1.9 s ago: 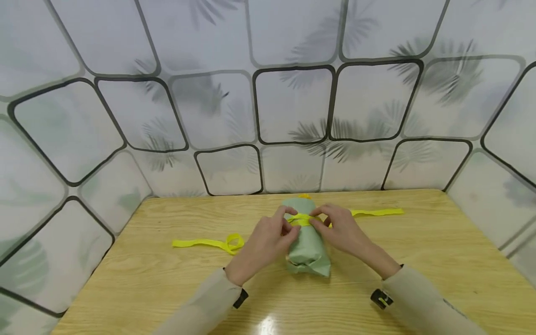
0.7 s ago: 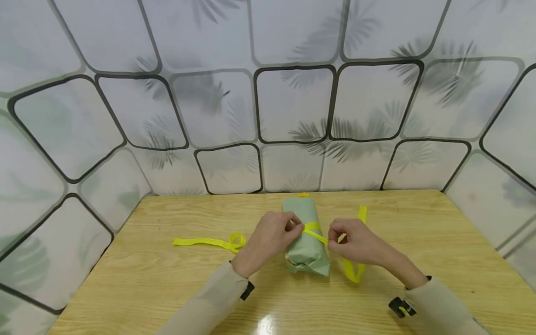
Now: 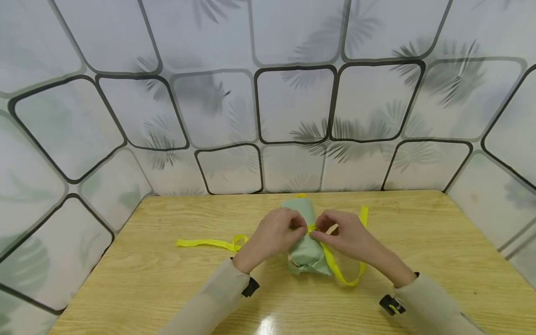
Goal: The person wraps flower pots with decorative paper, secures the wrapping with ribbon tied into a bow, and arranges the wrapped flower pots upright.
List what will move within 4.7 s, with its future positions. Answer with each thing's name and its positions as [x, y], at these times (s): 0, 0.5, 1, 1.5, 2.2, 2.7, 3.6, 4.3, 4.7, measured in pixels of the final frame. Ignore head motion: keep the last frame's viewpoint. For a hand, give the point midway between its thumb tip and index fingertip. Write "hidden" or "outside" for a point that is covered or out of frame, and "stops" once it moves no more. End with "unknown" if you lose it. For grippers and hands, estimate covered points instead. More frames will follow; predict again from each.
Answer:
left hand: [305, 228] [304, 216] [305, 214] [308, 222] [304, 220] [292, 229] [286, 229] [282, 233] [281, 233]
right hand: [313, 233] [309, 227] [317, 225] [320, 228] [313, 228] [318, 223] [326, 219] [326, 227] [327, 227]

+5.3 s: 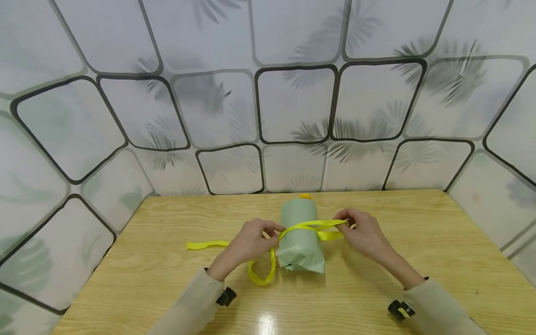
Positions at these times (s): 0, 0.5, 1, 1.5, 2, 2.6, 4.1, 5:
right hand: [336, 222] [347, 210] [347, 210] [350, 215] [357, 213] [363, 212] [380, 209] [389, 206]

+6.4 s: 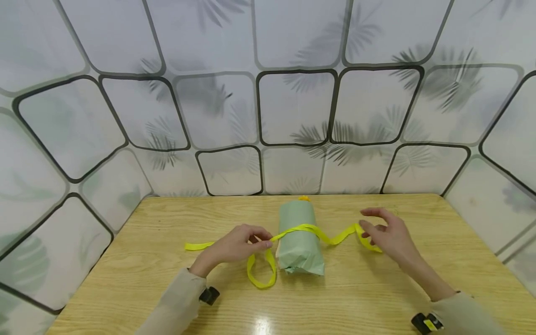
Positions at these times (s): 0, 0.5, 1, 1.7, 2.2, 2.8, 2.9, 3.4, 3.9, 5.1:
yellow ribbon: [300, 227] [298, 228] [298, 228] [299, 227] [299, 228] [299, 227] [299, 227] [299, 227] [298, 228] [277, 231]
left hand: [272, 243] [268, 242] [264, 242] [268, 222] [272, 218] [266, 219] [265, 219] [267, 221] [265, 220] [271, 223]
right hand: [358, 218] [320, 240] [320, 242] [355, 231] [372, 244] [368, 233] [372, 227] [365, 198] [331, 188] [280, 221]

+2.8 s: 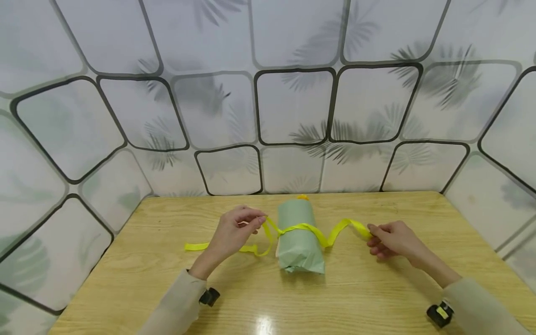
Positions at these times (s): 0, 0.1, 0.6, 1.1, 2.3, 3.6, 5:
yellow ribbon: [298, 226] [299, 226] [299, 226] [298, 227] [276, 230] [276, 229] [278, 221]
left hand: [265, 218] [265, 218] [266, 220] [264, 220] [270, 223] [269, 228] [276, 215]
right hand: [368, 232] [372, 225] [365, 197] [330, 187] [279, 220] [283, 218] [285, 233]

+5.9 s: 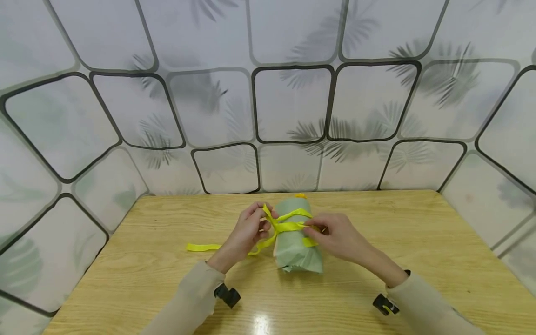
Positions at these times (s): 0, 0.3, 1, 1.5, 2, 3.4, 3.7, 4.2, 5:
left hand: [269, 211] [270, 214] [275, 213] [276, 215] [275, 213] [280, 219] [281, 220] [284, 222] [284, 217]
right hand: [303, 231] [310, 235] [329, 241] [343, 244] [358, 246] [385, 237] [388, 237] [340, 221] [293, 222]

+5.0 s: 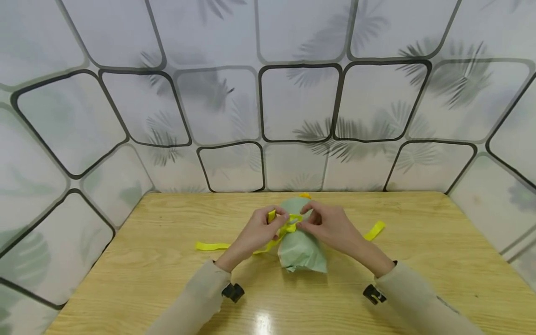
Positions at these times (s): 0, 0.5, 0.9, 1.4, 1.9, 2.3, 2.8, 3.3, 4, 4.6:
yellow ribbon: [290, 226] [290, 227] [292, 227] [294, 226] [292, 227] [290, 223] [294, 222] [299, 223] stops
left hand: [289, 217] [289, 219] [293, 221] [294, 221] [289, 216] [287, 213] [283, 212] [281, 213] [273, 208] [272, 207]
right hand: [298, 221] [300, 219] [302, 220] [302, 222] [300, 229] [298, 217] [313, 208] [326, 217] [328, 216] [331, 210]

